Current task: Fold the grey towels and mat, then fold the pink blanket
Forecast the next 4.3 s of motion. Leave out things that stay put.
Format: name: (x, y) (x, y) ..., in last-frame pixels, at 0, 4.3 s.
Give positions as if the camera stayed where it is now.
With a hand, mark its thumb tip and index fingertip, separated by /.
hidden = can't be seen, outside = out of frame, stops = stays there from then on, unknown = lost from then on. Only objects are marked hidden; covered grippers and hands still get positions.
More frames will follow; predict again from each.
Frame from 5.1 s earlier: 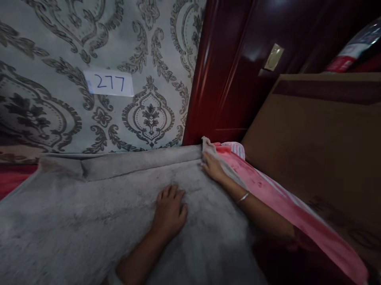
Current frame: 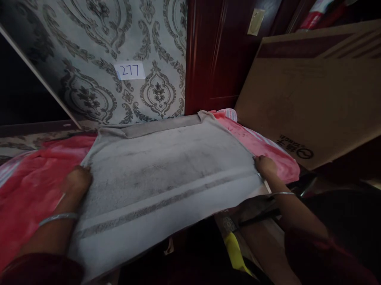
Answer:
right hand: (254, 157)/(257, 161) (231, 161)/(233, 155)

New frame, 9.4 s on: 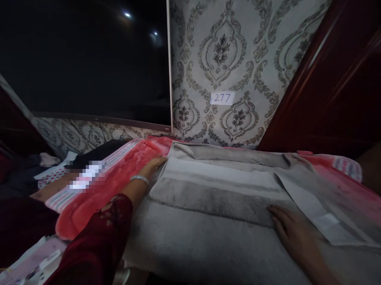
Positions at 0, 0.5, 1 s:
right hand: (271, 217)/(265, 209) (276, 222)/(267, 211) (277, 223)/(268, 211)

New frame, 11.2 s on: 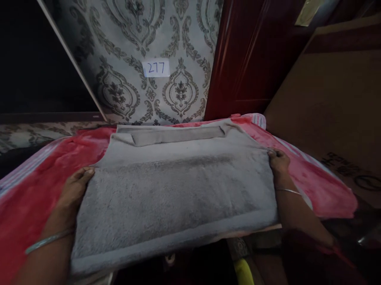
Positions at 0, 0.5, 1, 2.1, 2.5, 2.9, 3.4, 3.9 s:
grey towel with a striped border: (179, 186) (173, 185) (170, 184) (189, 186) (185, 185) (187, 194) (187, 176) (171, 184)

